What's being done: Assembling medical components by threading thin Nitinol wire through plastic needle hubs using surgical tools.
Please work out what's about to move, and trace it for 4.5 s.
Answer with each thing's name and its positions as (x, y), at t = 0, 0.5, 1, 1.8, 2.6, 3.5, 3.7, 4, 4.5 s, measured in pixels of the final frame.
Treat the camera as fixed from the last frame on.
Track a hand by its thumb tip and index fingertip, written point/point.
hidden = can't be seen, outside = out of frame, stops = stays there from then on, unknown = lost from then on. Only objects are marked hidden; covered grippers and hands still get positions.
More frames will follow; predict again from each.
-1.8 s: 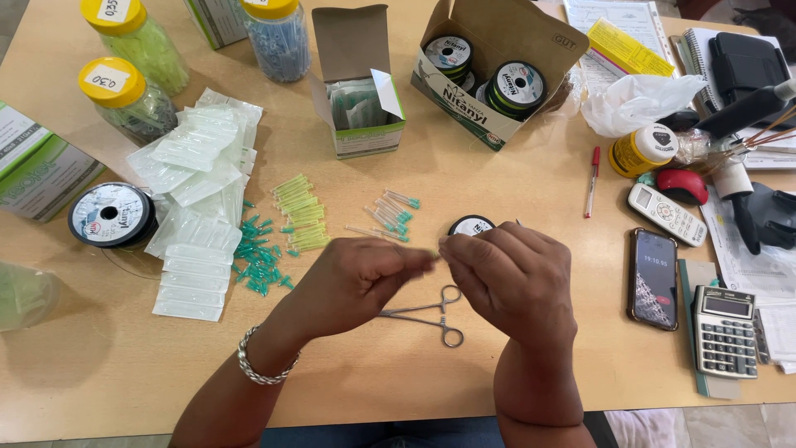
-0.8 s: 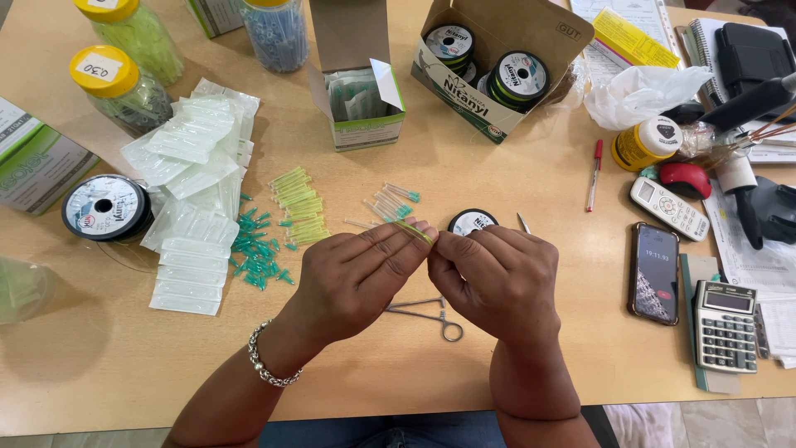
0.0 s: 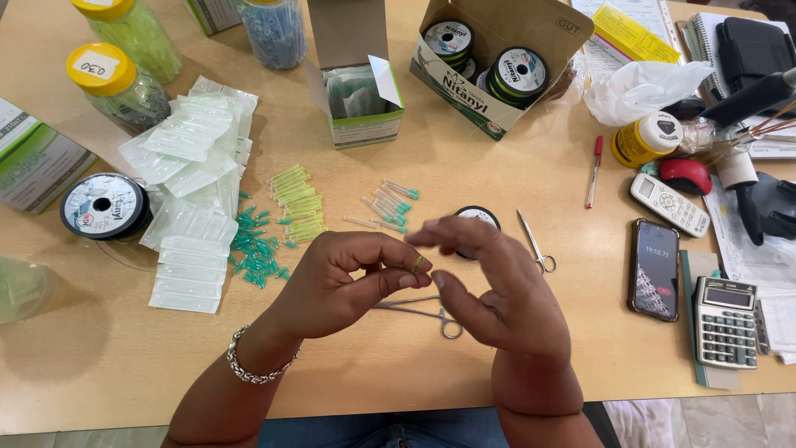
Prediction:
yellow plastic needle hub with thin thread: (417, 265) (418, 280) (408, 285) (421, 253) (420, 251) (412, 232) (401, 234) (402, 232) (393, 229)
left hand: (418, 277)/(428, 273) (409, 296)/(412, 250) (408, 290)/(418, 228) (416, 257)/(423, 244) (410, 250)/(408, 246) (402, 232)/(400, 234) (397, 229)/(391, 233) (397, 227)/(392, 238) (391, 237)/(391, 235)
right hand: (437, 271)/(429, 227) (430, 277)/(431, 249) (412, 289)/(406, 284) (430, 246)/(431, 248) (432, 242)/(435, 245) (405, 238)/(397, 192) (397, 250)/(392, 206) (405, 240)/(388, 207) (404, 235)/(394, 224)

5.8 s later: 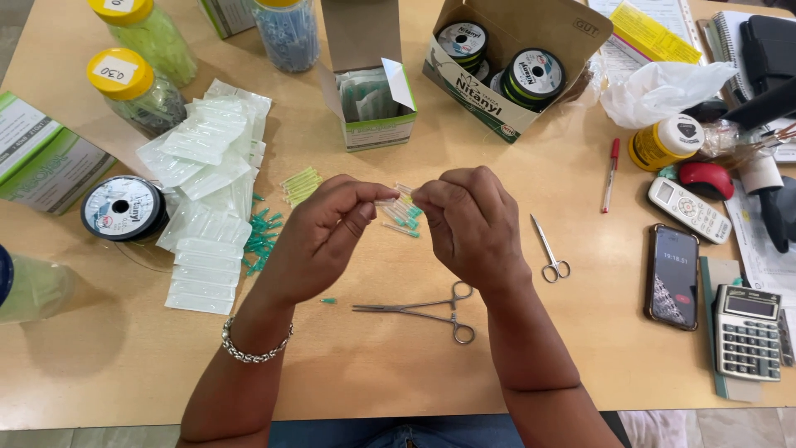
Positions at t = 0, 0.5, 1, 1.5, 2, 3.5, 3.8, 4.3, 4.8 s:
yellow plastic needle hub with thin thread: (403, 198) (390, 206) (392, 203) (379, 225) (393, 207) (385, 212) (401, 229) (405, 234) (402, 225)
left hand: (369, 200)/(395, 191) (376, 207)/(399, 196) (373, 209)/(392, 191) (387, 233)/(386, 227) (383, 223)/(397, 186) (392, 217)/(401, 199) (387, 228)/(393, 231) (399, 235)/(410, 231) (388, 231)/(410, 210)
right hand: (422, 193)/(422, 192) (407, 203)/(407, 203) (417, 196)/(414, 197) (401, 226)/(398, 225) (415, 207)/(414, 209) (415, 210)/(412, 188) (409, 234)/(411, 201) (411, 236)/(407, 225) (402, 228)/(404, 212)

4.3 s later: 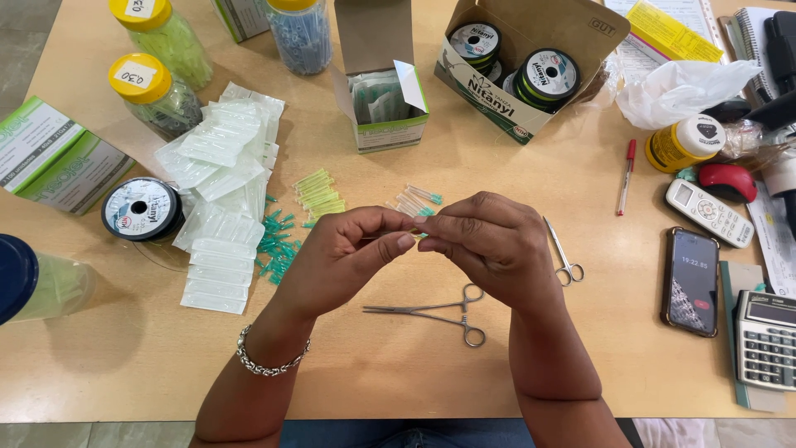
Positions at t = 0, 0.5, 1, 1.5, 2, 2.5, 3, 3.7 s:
yellow plastic needle hub with thin thread: (418, 235) (414, 226) (407, 225) (406, 228) (306, 200) (330, 179) (325, 180) hidden
left hand: (412, 237)/(422, 233) (400, 232)/(423, 212) (396, 233)/(411, 226) (399, 232)/(415, 224) (301, 204)/(306, 201) (326, 182)/(326, 177) (322, 186)/(323, 180) (319, 196)/(317, 192)
right hand: (424, 237)/(420, 226) (415, 229)/(417, 214) (409, 223)/(409, 214) (410, 227)/(412, 219) (483, 238)/(500, 226) (522, 220)/(538, 207) (530, 216)/(543, 200) (548, 234)/(560, 190)

